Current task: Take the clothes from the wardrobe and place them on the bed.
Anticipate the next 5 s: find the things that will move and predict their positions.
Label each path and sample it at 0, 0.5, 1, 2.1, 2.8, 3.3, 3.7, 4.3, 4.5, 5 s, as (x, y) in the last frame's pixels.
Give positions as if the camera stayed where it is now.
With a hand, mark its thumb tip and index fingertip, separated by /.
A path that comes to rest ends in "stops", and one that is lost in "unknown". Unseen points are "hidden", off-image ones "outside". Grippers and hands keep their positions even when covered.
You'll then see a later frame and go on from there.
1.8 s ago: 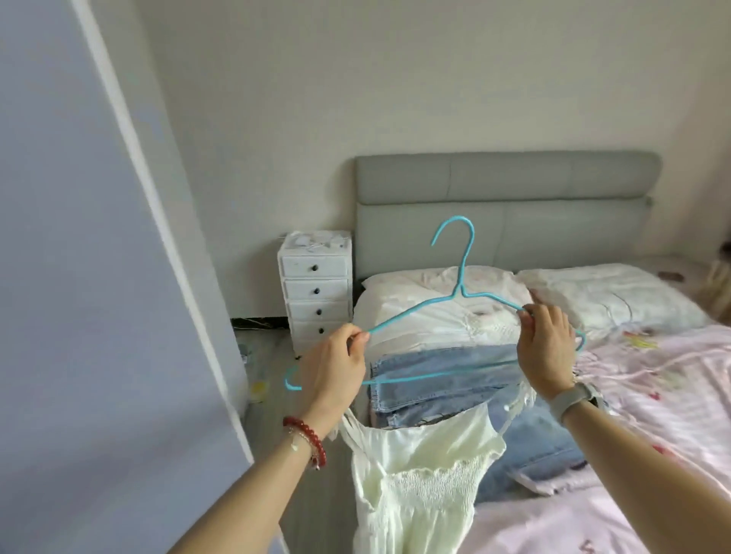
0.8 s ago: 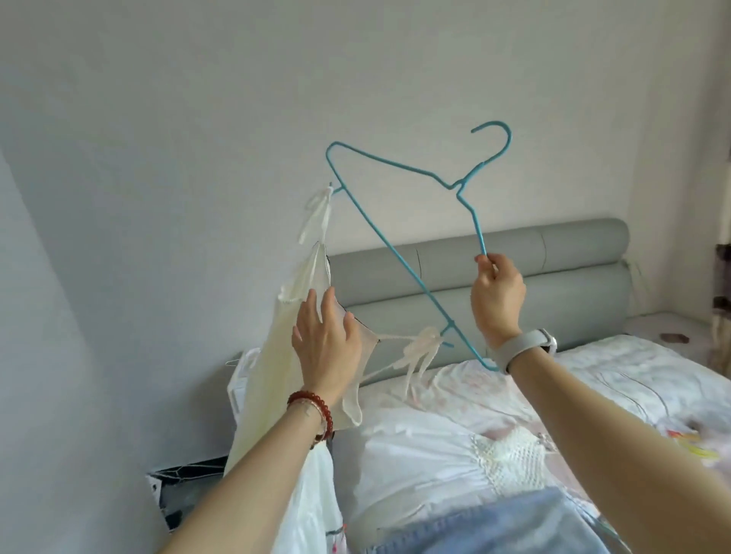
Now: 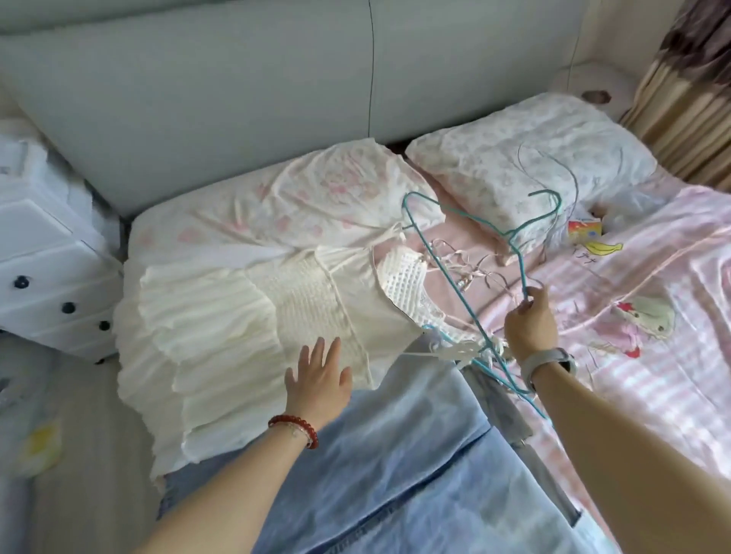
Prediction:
left hand: (344, 362)/(335, 332) (368, 370)/(362, 346) (281, 429)/(274, 382) unknown
right hand: (526, 312)/(527, 291) (503, 336)/(510, 319) (407, 409)/(409, 371) unknown

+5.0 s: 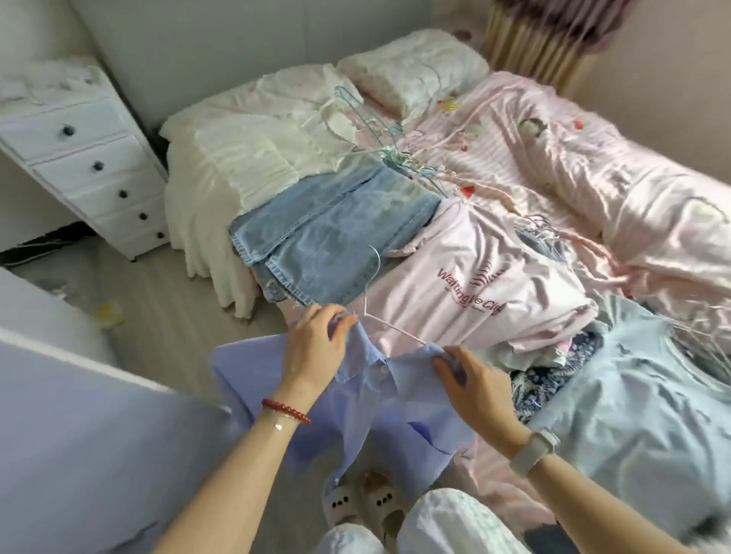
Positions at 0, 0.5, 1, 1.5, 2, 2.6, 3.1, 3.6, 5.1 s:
light blue shirt on hanger: (365, 400) (494, 298) (485, 296) (470, 310) (476, 283) stops
left hand: (348, 315)/(344, 316) (550, 192)/(551, 156) (501, 283)/(497, 260) (481, 289)/(475, 275) (352, 314)/(340, 297) unknown
right hand: (435, 360)/(440, 359) (686, 212)/(675, 231) (608, 241)/(605, 249) (556, 271)/(561, 258) (409, 281)/(396, 267) outside unknown

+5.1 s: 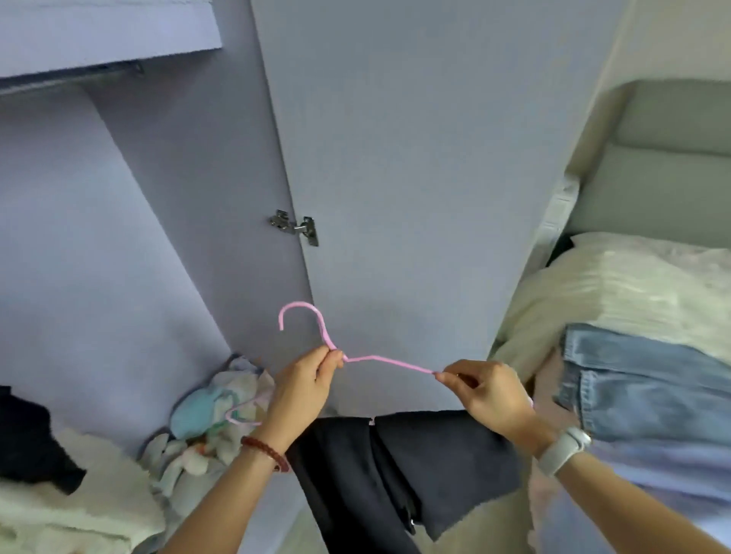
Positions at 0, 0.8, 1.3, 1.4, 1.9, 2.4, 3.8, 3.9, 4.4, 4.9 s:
black shorts on pink hanger: (394, 474) outside outside outside outside outside (700, 405) stops
left hand: (332, 355)/(343, 368) outside outside outside outside outside (449, 400)/(436, 376) (390, 404)/(372, 380) (18, 420)/outside outside
right hand: (434, 372)/(440, 383) outside outside outside outside outside (504, 391)/(492, 373) (452, 390)/(439, 370) (184, 351)/(170, 342) outside

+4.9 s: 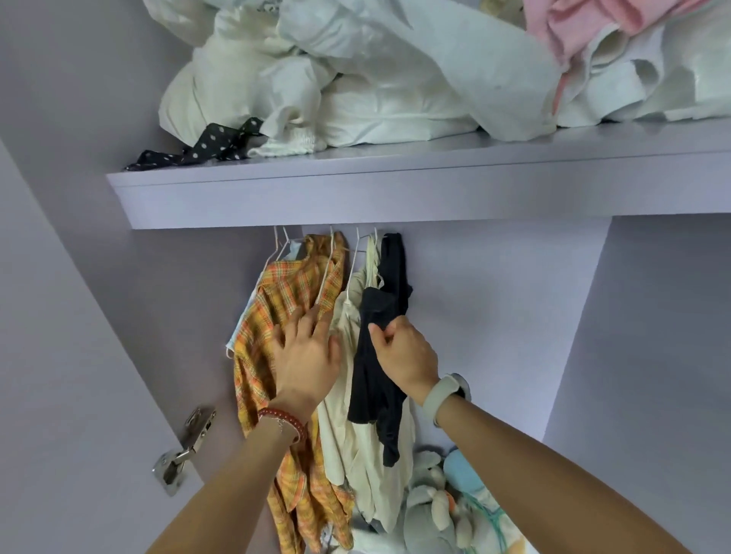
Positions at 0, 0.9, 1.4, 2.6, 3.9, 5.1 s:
black collared top on hanger: (379, 354) (419, 356) (459, 470) hidden hidden hidden
left hand: (332, 332)/(327, 309) (338, 329)/(340, 309) (406, 350)/(410, 326) unknown
right hand: (372, 322)/(387, 336) (407, 296)/(406, 308) (469, 406)/(464, 380) unknown

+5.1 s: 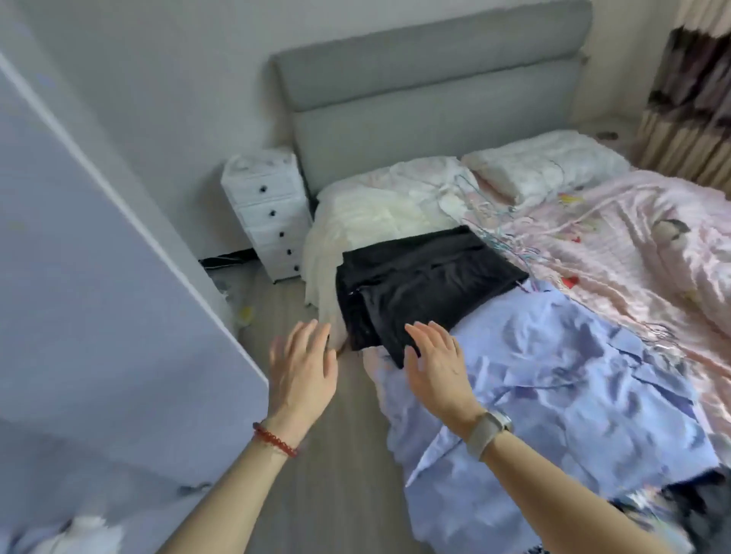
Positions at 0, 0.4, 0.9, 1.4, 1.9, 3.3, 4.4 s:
cream dress with black bows on hanger: outside outside outside outside outside (344, 313) (355, 161)
left hand: (328, 350)/(324, 324) outside unknown
right hand: (410, 348)/(409, 325) (11, 508)/outside outside unknown

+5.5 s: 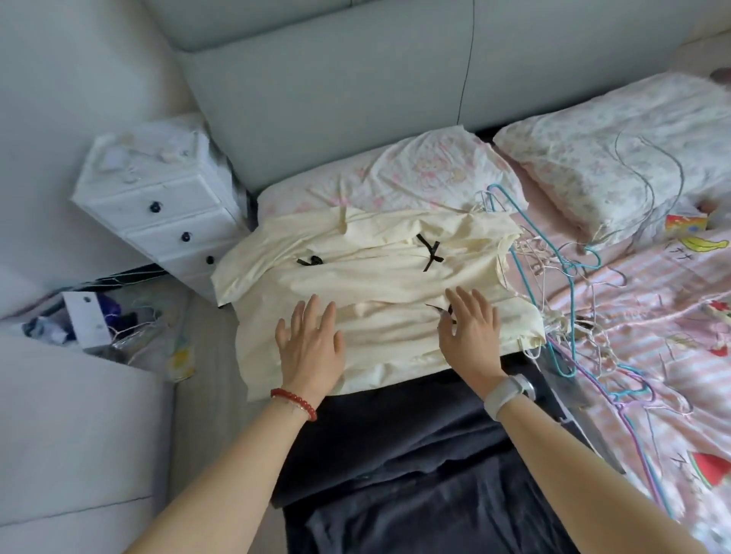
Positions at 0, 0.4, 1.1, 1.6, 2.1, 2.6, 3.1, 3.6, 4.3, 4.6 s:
left hand: (336, 329)/(330, 298) outside unknown
right hand: (446, 312)/(449, 287) outside unknown

